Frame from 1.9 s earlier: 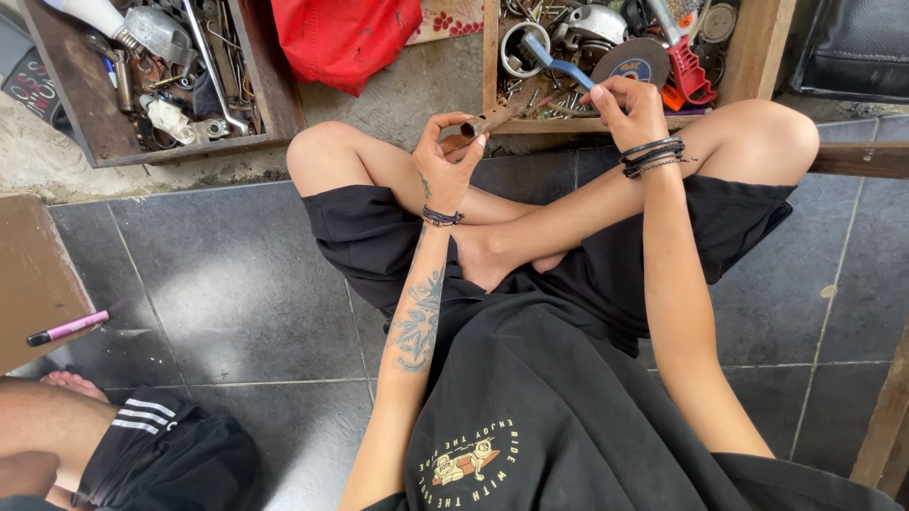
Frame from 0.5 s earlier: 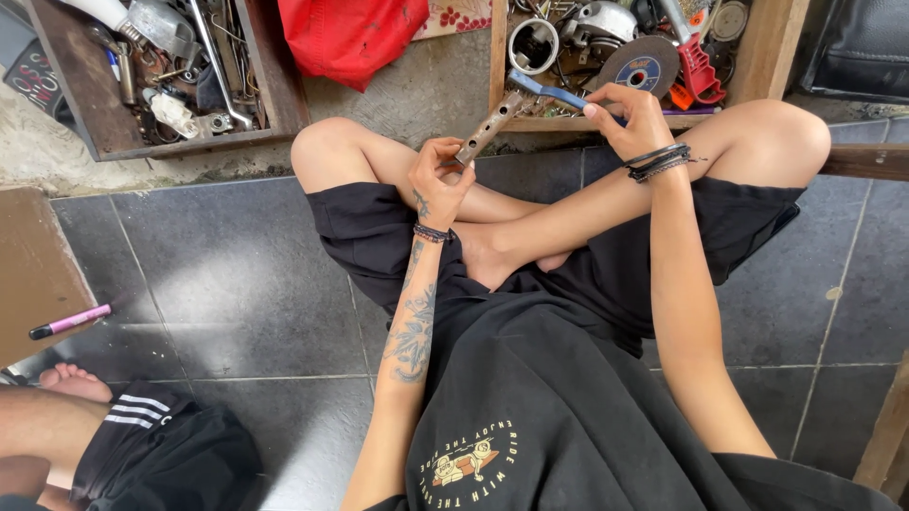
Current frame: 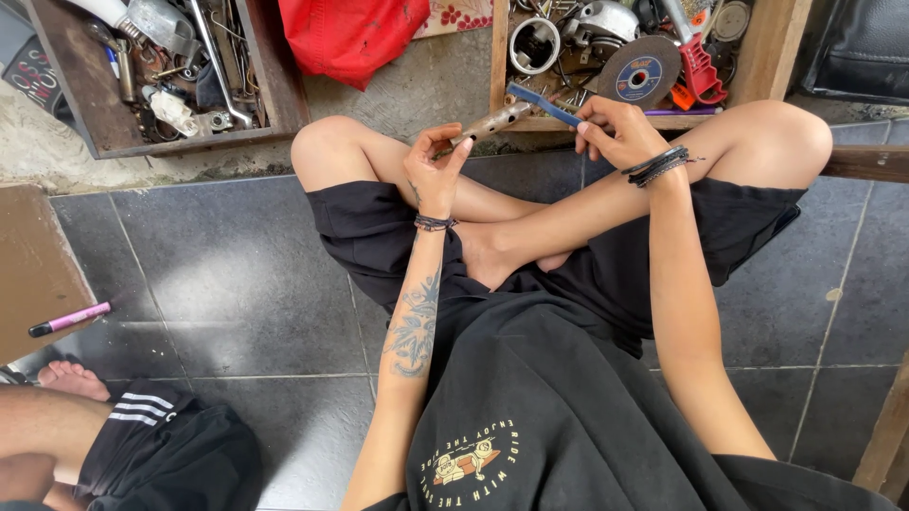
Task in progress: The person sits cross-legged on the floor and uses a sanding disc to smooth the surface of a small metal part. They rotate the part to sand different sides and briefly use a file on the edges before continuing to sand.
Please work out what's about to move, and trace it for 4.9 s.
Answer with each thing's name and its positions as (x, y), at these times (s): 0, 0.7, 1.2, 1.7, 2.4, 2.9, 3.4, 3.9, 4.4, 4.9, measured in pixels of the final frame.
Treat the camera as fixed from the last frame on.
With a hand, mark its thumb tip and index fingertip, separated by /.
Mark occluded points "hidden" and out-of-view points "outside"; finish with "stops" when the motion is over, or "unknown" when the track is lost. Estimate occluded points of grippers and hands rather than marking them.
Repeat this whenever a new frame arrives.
blue-handled wire brush: (551, 108) (558, 97) (556, 104) (547, 117) (629, 31) (568, 82) (568, 82) (613, 42) (583, 71) (583, 71)
round sanding disc with blue label: (639, 75) (639, 75) (639, 75) (639, 75) (639, 75) (635, 78) (631, 79) (626, 80) (632, 76) (671, 41)
left hand: (467, 139)/(457, 133) (470, 141)/(442, 112) (457, 121)/(454, 104) (485, 106)/(471, 96) (470, 109)/(470, 109) (451, 117)/(456, 119) (459, 121)/(459, 116) (463, 121)/(465, 122) stops
right hand: (579, 123)/(577, 132) (578, 106)/(582, 123) (571, 113)/(572, 134) (568, 124)/(565, 140) (641, 62)/(627, 61) (624, 66)/(645, 34) (604, 69)/(632, 42) (635, 71)/(630, 59) (656, 58)/(651, 38) (692, 41)/(701, 10)

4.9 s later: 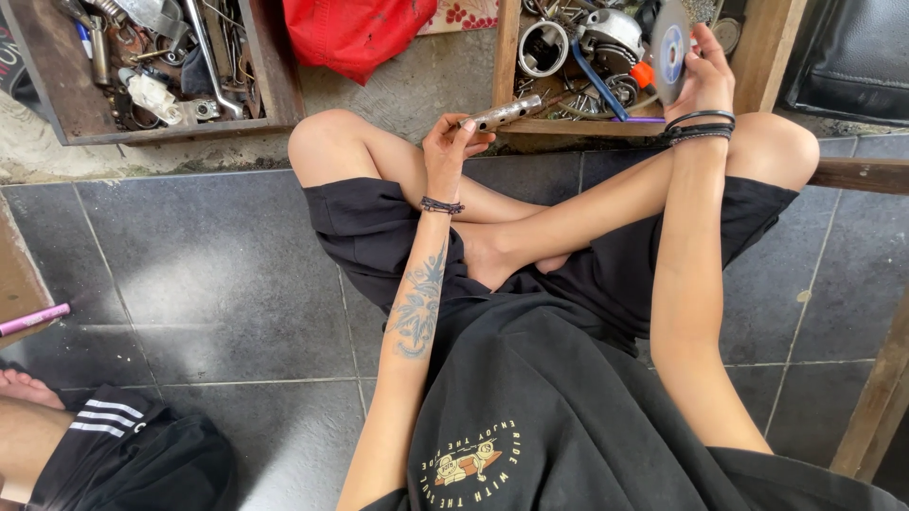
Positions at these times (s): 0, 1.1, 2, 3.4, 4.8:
perforated metal tube: (501, 114) (504, 116) (516, 116) hidden (525, 112)
round sanding disc with blue label: (670, 53) (663, 63) (612, 83) (525, 133) (525, 147)
left hand: (473, 122)/(472, 123) (474, 124)/(475, 122) (499, 137)/(491, 122) (490, 135)/(496, 123) (489, 126)/(496, 137)
right hand: (691, 53)/(699, 24) (726, 50)/(655, 22) (657, 60)/(623, 59) (499, 160)/(501, 120) (503, 174)/(503, 141)

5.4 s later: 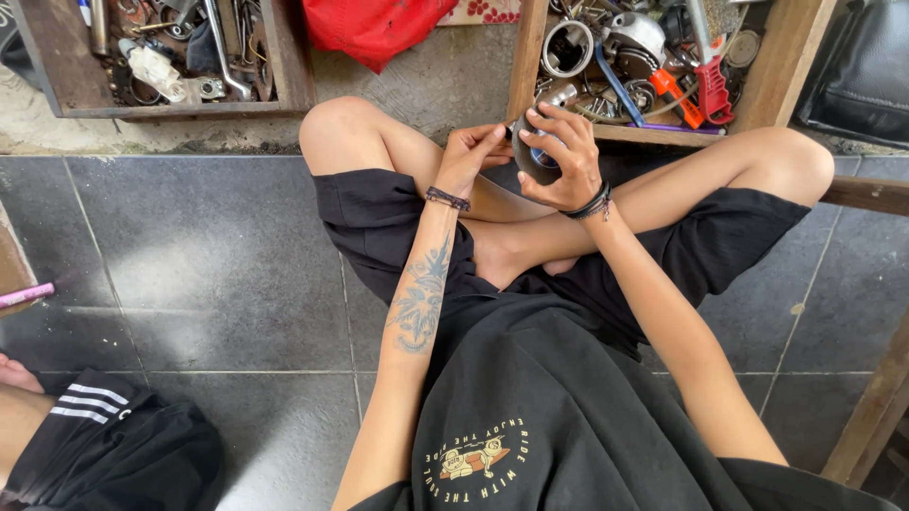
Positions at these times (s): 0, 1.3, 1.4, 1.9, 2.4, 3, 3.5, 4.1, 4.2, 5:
round sanding disc with blue label: (541, 148) (535, 153) (535, 153) (544, 155) (541, 153) (535, 163) (539, 154) (553, 155) (573, 132) (574, 131)
left hand: (505, 128)/(511, 126) (504, 136)/(508, 131) (505, 141)/(508, 135) (506, 145)/(508, 135) (508, 143)/(512, 136) (506, 141)/(510, 133) (506, 141)/(511, 132) (512, 143)/(513, 133) (514, 141)/(515, 128) (522, 154)/(520, 123)
right hand: (518, 171)/(521, 137) (515, 186)/(515, 156) (516, 182)/(517, 151) (521, 186)/(521, 158) (521, 182)/(518, 154) (512, 194)/(515, 164) (517, 185)/(521, 155) (530, 186)/(532, 155) (544, 149)/(553, 125) (542, 150)/(553, 125)

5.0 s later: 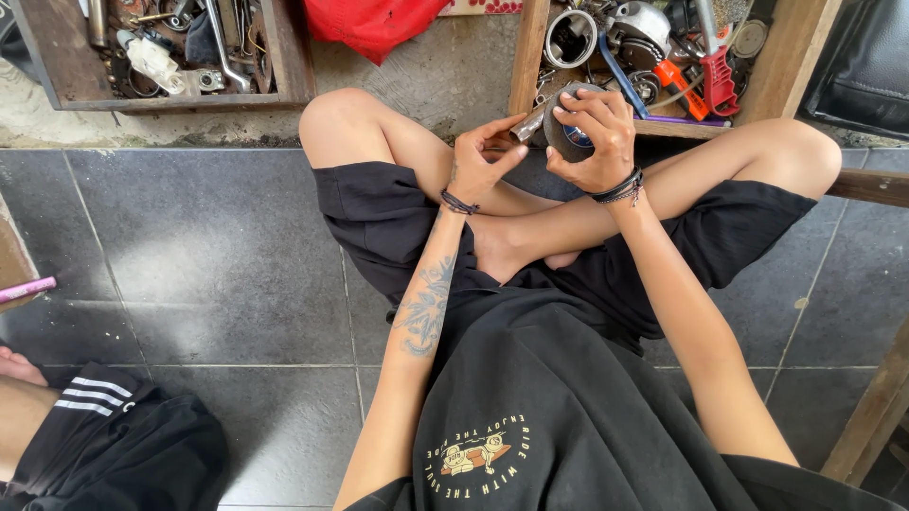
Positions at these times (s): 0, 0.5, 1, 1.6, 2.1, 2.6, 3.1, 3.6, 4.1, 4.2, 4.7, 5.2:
round sanding disc with blue label: (578, 124) (578, 125) (577, 125) (555, 147) (561, 150) (553, 152) (557, 125) (562, 157) (560, 136) (554, 153) (559, 144) (563, 133)
left hand: (525, 147)/(524, 115) (537, 129)/(528, 113) (535, 126)/(525, 112) (531, 134)/(528, 119) (531, 140)/(532, 121) (525, 133)/(514, 116) (527, 134)/(516, 120) (534, 137)/(530, 120) (528, 137)/(527, 121) (524, 133)/(530, 121) (526, 138)/(528, 120) (532, 140)/(526, 122)
right hand: (546, 142)/(557, 117) (544, 142)/(556, 115) (542, 149)/(554, 118) (527, 175)/(532, 146) (531, 180)/(538, 150) (520, 180)/(528, 152) (526, 146)/(537, 118) (524, 176)/(537, 149) (530, 159)/(542, 128) (524, 172)/(532, 143) (527, 172)/(539, 141) (535, 150)/(541, 126)

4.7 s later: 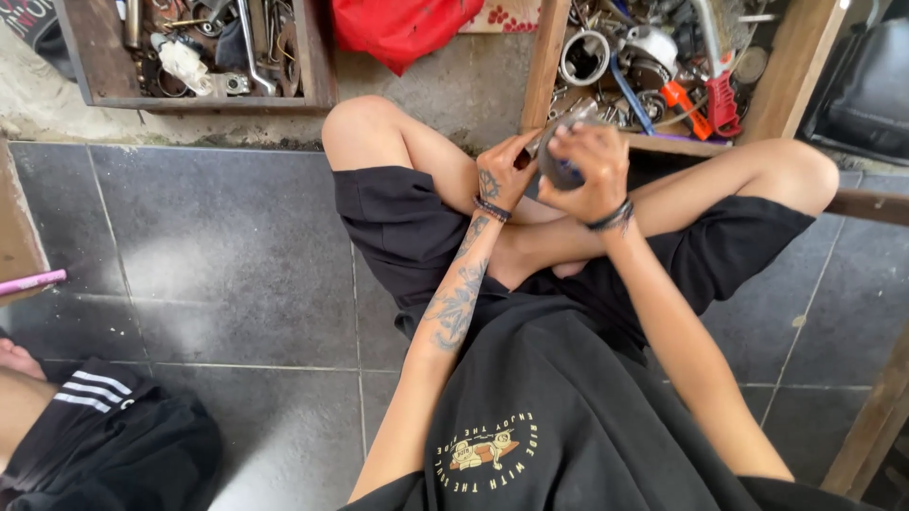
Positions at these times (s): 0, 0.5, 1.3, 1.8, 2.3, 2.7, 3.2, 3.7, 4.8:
round sanding disc with blue label: (570, 153) (574, 143) (570, 163) (568, 161) (590, 130) (572, 161) (581, 139) (585, 135) (608, 125)
left hand: (537, 148)/(540, 131) (543, 150)/(537, 133) (541, 149)/(541, 135) (539, 150)/(542, 133) (547, 149)/(544, 131) (540, 160)/(539, 139) (549, 151)/(542, 132) (550, 150)/(541, 136) (528, 137)/(525, 156)
right hand: (538, 179)/(550, 150) (546, 159)/(553, 137) (541, 190)/(549, 161) (540, 187)/(549, 159) (562, 153)/(573, 126) (543, 189)/(552, 159) (549, 160)/(560, 134) (555, 158)/(566, 131) (576, 139)/(591, 108)

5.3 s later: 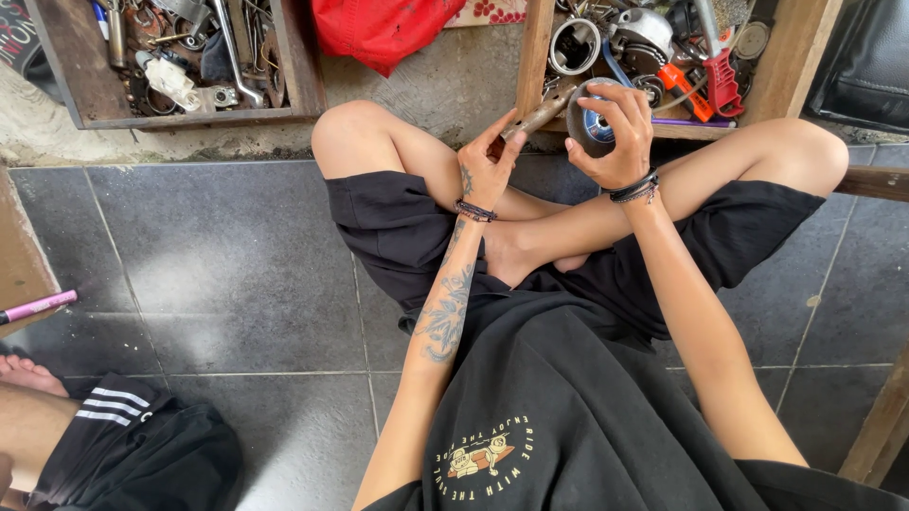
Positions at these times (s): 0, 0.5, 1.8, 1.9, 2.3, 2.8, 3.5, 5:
round sanding disc with blue label: (598, 119) (591, 119) (566, 134) (575, 114) (560, 149) (572, 115) (560, 140) (569, 125)
left hand: (520, 134)/(515, 110) (528, 142)/(520, 120) (530, 142)/(524, 123) (534, 143)/(528, 123) (528, 147)/(525, 127) (534, 145)/(528, 122) (527, 147)/(527, 126) (518, 143)/(514, 125)
right hand: (566, 135)/(579, 102) (560, 138)/(572, 103) (543, 162)/(544, 128) (547, 140)/(554, 107) (536, 179)/(537, 146) (549, 139)/(554, 108) (539, 171)/(541, 142) (542, 153)/(543, 121)

